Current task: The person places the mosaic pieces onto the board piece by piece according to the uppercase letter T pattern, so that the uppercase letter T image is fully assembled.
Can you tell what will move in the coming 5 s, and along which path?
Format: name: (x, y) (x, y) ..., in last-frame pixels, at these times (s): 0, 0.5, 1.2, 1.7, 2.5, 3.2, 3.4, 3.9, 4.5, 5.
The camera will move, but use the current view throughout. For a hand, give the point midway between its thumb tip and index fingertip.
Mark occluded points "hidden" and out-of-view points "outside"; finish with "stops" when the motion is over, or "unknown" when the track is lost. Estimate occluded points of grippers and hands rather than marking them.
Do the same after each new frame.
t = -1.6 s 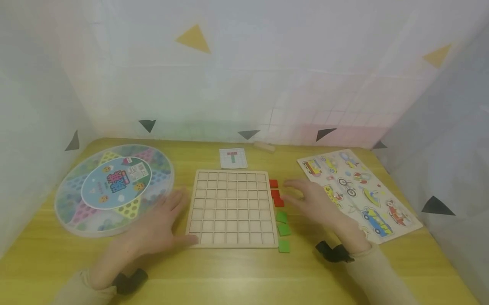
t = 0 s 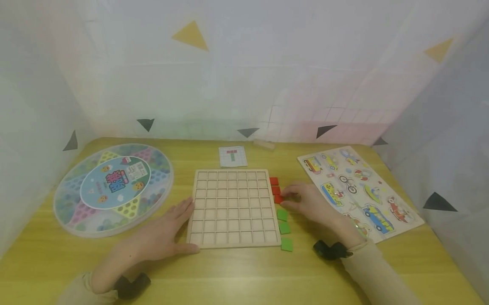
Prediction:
red square tile: (279, 199) (279, 199) (270, 189) (252, 181) (223, 174) (216, 180) (219, 181) stops
right hand: (285, 200) (286, 200) (276, 192) (259, 183) (229, 176) (223, 179) (225, 180) stops

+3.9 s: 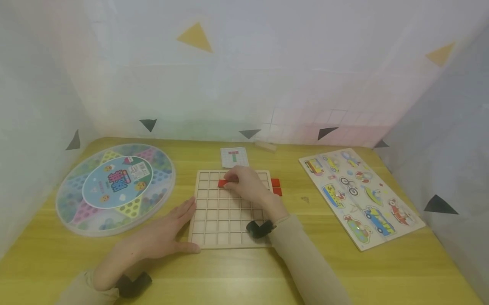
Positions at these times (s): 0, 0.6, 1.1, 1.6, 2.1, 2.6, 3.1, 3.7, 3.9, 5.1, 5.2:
right hand: (229, 182) (229, 183) (229, 183) (229, 183) (229, 183) (230, 177) (257, 179) (285, 185) (290, 185) (284, 191) (284, 191)

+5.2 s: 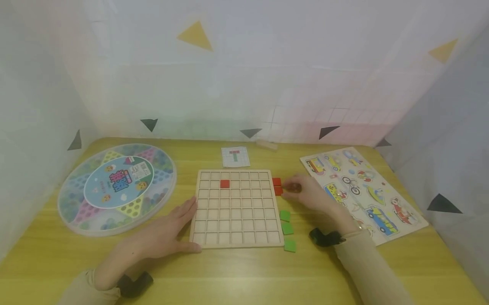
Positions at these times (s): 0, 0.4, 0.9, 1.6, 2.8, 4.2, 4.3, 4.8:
red square tile: (279, 191) (278, 191) (279, 190) (279, 191) (280, 187) (268, 177) (265, 175) (249, 168)
right hand: (286, 190) (285, 191) (286, 191) (285, 192) (288, 188) (277, 178) (274, 177) (257, 169)

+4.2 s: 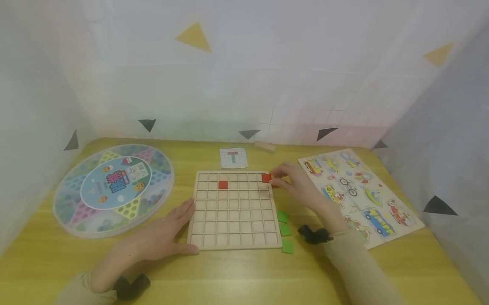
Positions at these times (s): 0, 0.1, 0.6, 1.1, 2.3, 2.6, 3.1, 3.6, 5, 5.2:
red square tile: (267, 178) (263, 177) (247, 169) (238, 170) (228, 179) (229, 181) (232, 181) stops
right hand: (275, 180) (272, 178) (255, 170) (246, 171) (236, 180) (236, 182) (239, 182) stops

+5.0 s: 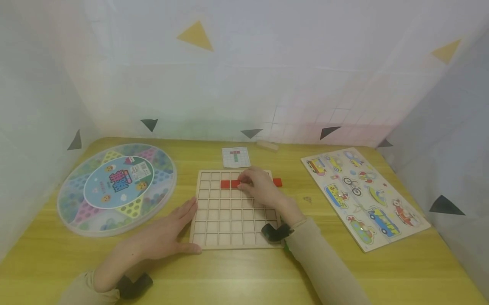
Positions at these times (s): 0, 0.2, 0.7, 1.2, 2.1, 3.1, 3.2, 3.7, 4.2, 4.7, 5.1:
right hand: (243, 184) (242, 184) (243, 184) (243, 184) (264, 167) (285, 179) stops

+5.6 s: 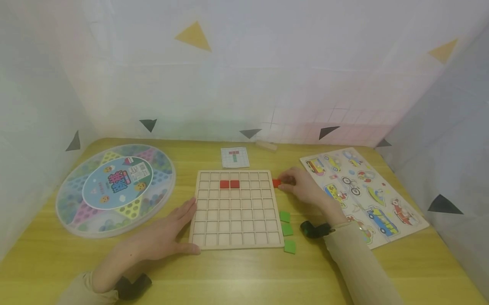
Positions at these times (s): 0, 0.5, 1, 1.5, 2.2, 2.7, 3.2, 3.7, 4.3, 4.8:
red square tile: (277, 182) (278, 181) (278, 179) (279, 178) (278, 176) (267, 169) (252, 168) (248, 171) (240, 178) (243, 181)
right hand: (283, 183) (284, 181) (286, 179) (287, 178) (286, 177) (273, 171) (259, 168) (255, 172) (246, 179) (249, 181)

